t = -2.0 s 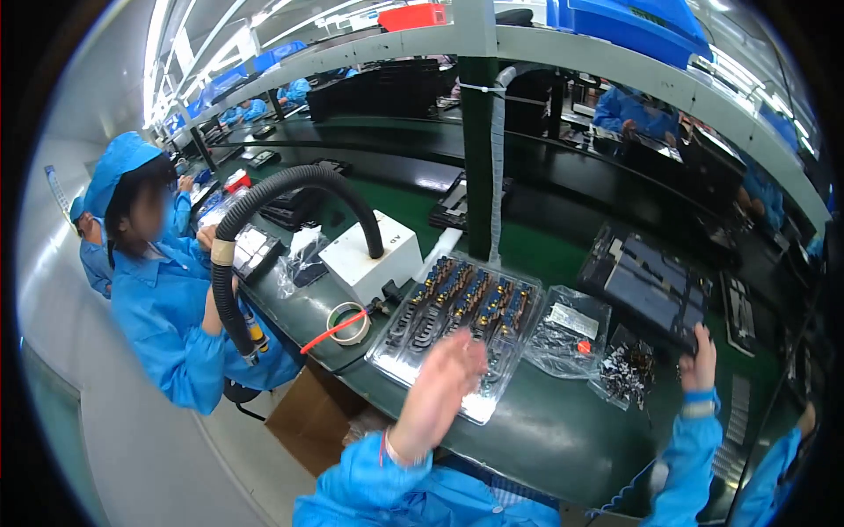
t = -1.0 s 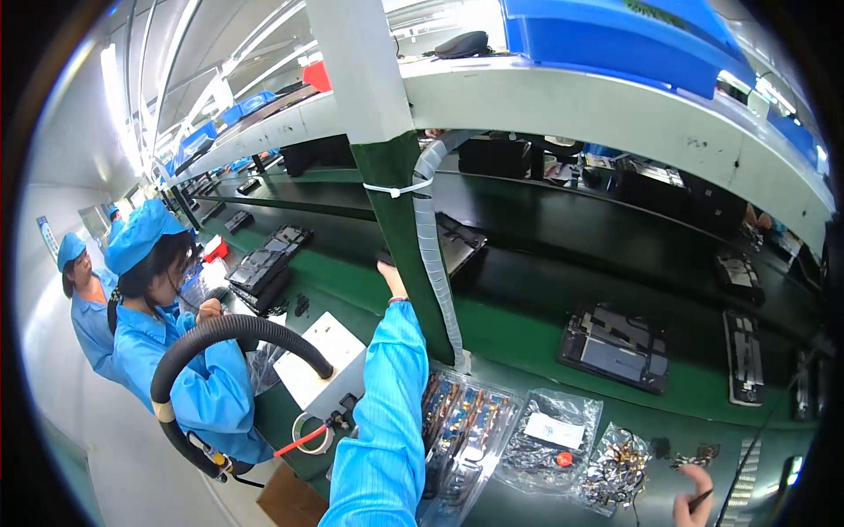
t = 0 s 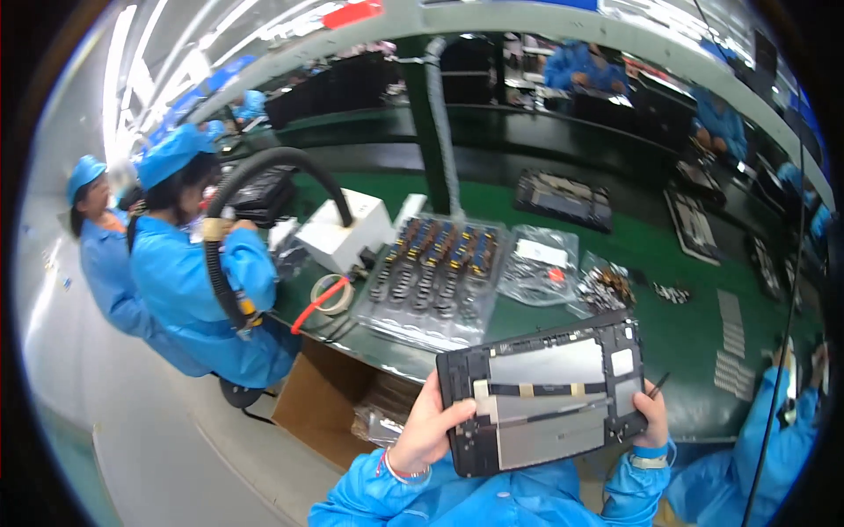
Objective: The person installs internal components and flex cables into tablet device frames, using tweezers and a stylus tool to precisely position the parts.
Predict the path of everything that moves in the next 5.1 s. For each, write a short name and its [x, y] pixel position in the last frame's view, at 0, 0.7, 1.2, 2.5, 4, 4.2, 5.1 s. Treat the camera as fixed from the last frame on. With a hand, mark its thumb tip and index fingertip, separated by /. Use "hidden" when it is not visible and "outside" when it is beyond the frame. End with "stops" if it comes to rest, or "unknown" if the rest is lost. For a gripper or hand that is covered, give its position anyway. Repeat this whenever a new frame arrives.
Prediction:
black tablet frame: [543, 393] [548, 378] stops
black tweezers: [657, 387] [618, 397] [593, 367] [562, 291] [405, 368] [298, 346] [599, 338]
left hand: [471, 403]/[454, 357] [236, 493]/[233, 471] outside [543, 328]/[529, 302] [327, 333]/[350, 319] [265, 350]/[278, 331] [556, 351]/[560, 326]
right hand: [635, 399]/[618, 377] [612, 399]/[625, 377] [577, 353]/[566, 342] [544, 299]/[543, 289] [385, 371]/[374, 363] [283, 343]/[279, 343] [586, 340]/[582, 330]

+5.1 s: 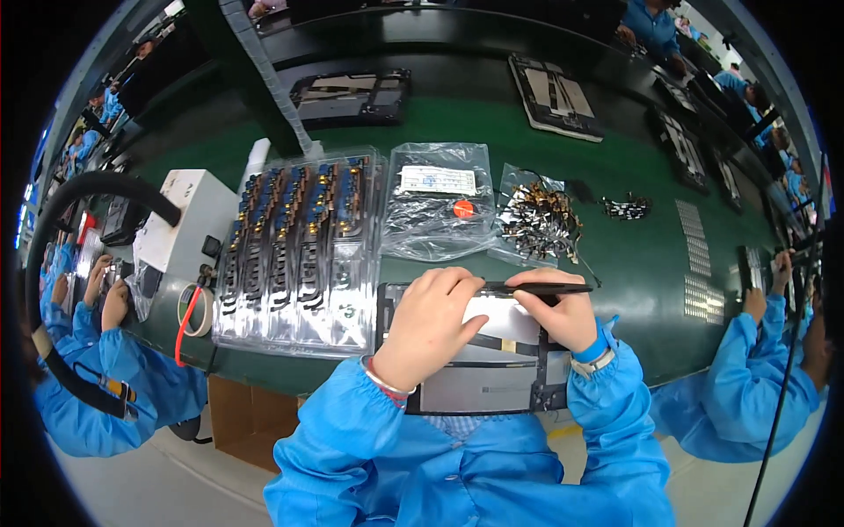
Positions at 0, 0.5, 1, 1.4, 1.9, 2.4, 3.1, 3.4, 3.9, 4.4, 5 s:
black tweezers: [538, 289] [544, 293] [546, 291] [582, 382] [610, 407] [590, 440] [515, 384] [470, 450] [457, 444] [486, 452] [486, 459]
black flex cable with small circuit board: hidden hidden hidden hidden hidden hidden [450, 339] [455, 362] [395, 411] [426, 417] [419, 415]
left hand: [480, 318]/[480, 283] [474, 318]/[477, 273] [466, 325]/[468, 270] [399, 415]/[369, 378] [350, 250]/[347, 236] [345, 145]/[337, 137] [447, 399]/[445, 380] [413, 414]/[421, 402] [259, 430]/[256, 432] [397, 418]/[392, 405] [406, 411]/[401, 408]
right hand: [520, 293]/[512, 280] [514, 301]/[510, 282] [524, 296]/[519, 281] [562, 400]/[579, 344] [585, 386]/[597, 357] [570, 406]/[559, 395] [449, 379]/[442, 366] [437, 414]/[434, 397] [415, 440]/[407, 430] [434, 446]/[429, 426] [422, 427]/[420, 416]

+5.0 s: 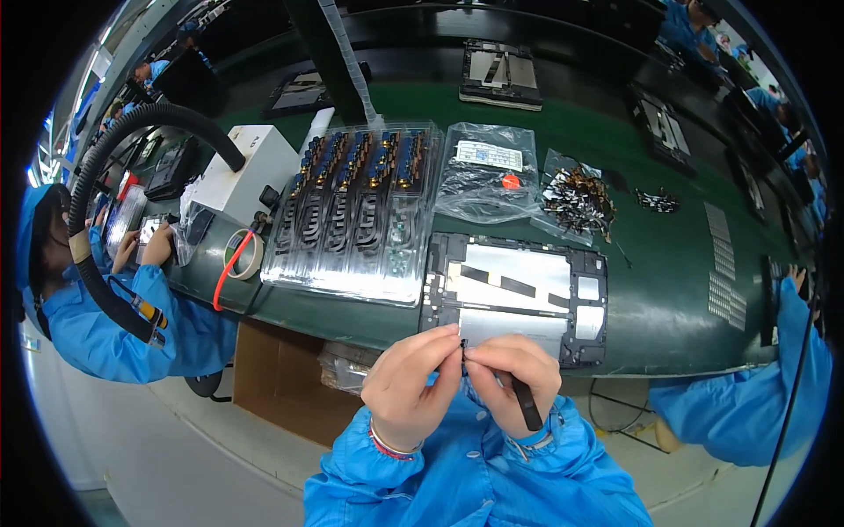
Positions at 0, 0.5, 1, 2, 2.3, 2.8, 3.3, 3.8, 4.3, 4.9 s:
black tablet frame: [514, 302] [514, 302] [514, 302] [514, 302] [514, 302] [514, 302] [514, 302] [516, 302] [510, 318] [611, 333]
black tweezers: [525, 402] [574, 383] [580, 281] [592, 302] [593, 303] [600, 281] [582, 288] [547, 260] [543, 282] [546, 272]
black flex cable with small circuit board: [464, 353] [518, 347] [533, 247] [553, 270] [563, 269] [560, 254] stops
left hand: [453, 346]/[451, 337] [391, 232]/[391, 228] [475, 268]/[485, 237] [509, 277]/[531, 231] [501, 280]/[526, 245] [501, 286]/[529, 264] [548, 307]/[557, 268] [522, 399]/[537, 380] [528, 364]/[526, 343] [566, 398]/[618, 369]
right hand: [465, 367]/[467, 350] [520, 356]/[525, 344] [568, 268]/[568, 254] [598, 295]/[601, 271] [594, 296]/[601, 286] [598, 283]/[596, 259] [591, 278]/[579, 254] [565, 255]/[541, 239] [566, 280]/[541, 257] [659, 269]/[657, 225]

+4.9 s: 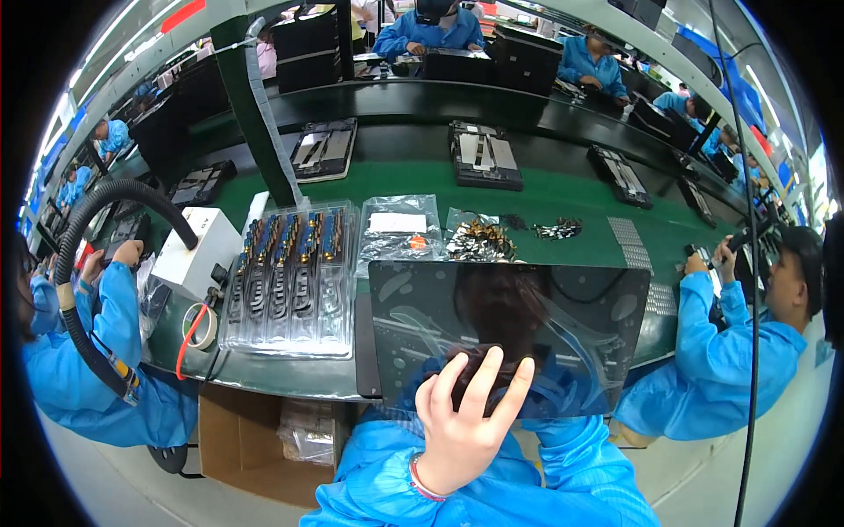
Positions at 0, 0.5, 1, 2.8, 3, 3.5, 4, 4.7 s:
black tablet frame: [508, 340] [444, 342] [442, 343] [442, 343] [442, 343] [442, 343] [442, 343] [498, 281]
black tweezers: [459, 312] [460, 305] [508, 316] [488, 294] [489, 294] [487, 293] [494, 301] [617, 295]
left hand: [493, 408]/[525, 368] [477, 380]/[475, 361] [436, 347]/[446, 319] [432, 339]/[448, 308] [434, 334]/[443, 312] [439, 328]/[440, 326] [439, 438]/[442, 433] [412, 360]/[399, 315]
right hand: [542, 281]/[529, 246] [475, 302]/[454, 291] [515, 311]/[499, 295] [490, 310]/[503, 302] [492, 311]/[506, 304] [490, 309]/[503, 301] [501, 292]/[481, 274] [589, 293]/[584, 279]

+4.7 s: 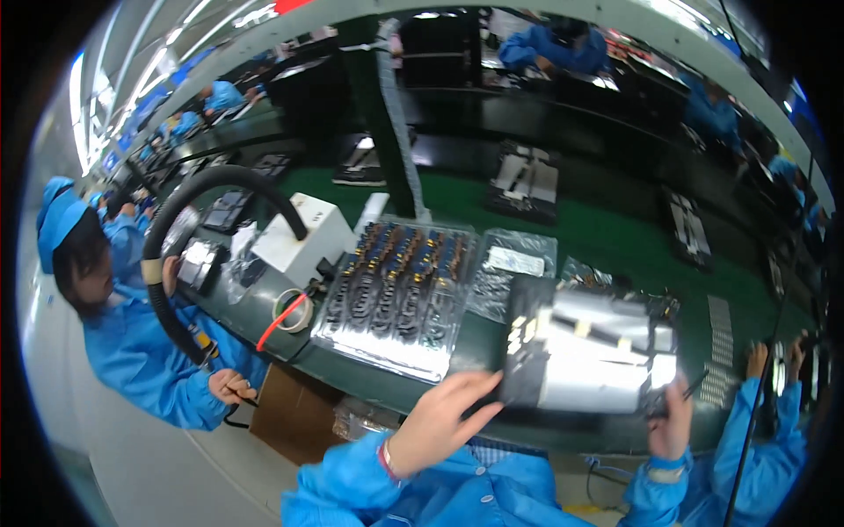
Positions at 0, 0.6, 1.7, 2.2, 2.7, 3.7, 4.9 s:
black tablet frame: [591, 348] [596, 219] [470, 187] stops
black tablet frame: [367, 159] [367, 159] [311, 122] [450, 387] [539, 403] [526, 388] [526, 388]
black tweezers: [691, 386] [652, 233] hidden [617, 390] [614, 455] [578, 316] [541, 310]
left hand: [493, 410]/[494, 369] [358, 189]/[359, 181] [332, 145]/[302, 145] [404, 467]/[371, 422] [483, 420]/[455, 377] [530, 342]/[508, 324] [524, 359]/[508, 329]
right hand: [668, 377]/[668, 360] [637, 232]/[640, 235] [759, 324]/[758, 314] [609, 388]/[591, 357] [601, 449]/[610, 432] [549, 320]/[547, 309] [524, 317]/[521, 306]

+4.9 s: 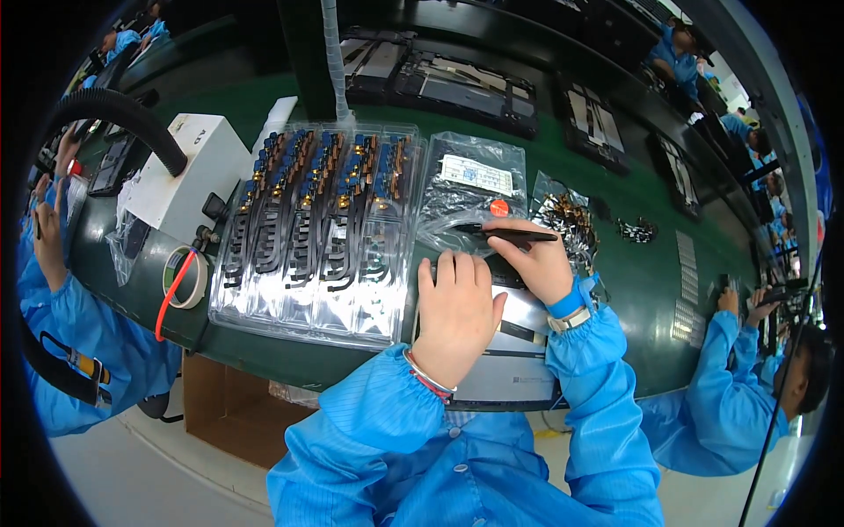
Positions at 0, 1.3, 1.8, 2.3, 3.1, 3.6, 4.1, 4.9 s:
black tweezers: [514, 235] [507, 466] [180, 375] [168, 375] [165, 367] [161, 358] [237, 383] [313, 449]
right hand: [493, 243]/[487, 228] [477, 474]/[463, 463] [153, 388]/[150, 388] [146, 389]/[145, 390] [147, 373]/[144, 377] [146, 361]/[142, 361] [221, 385]/[205, 386] [307, 456]/[277, 452]

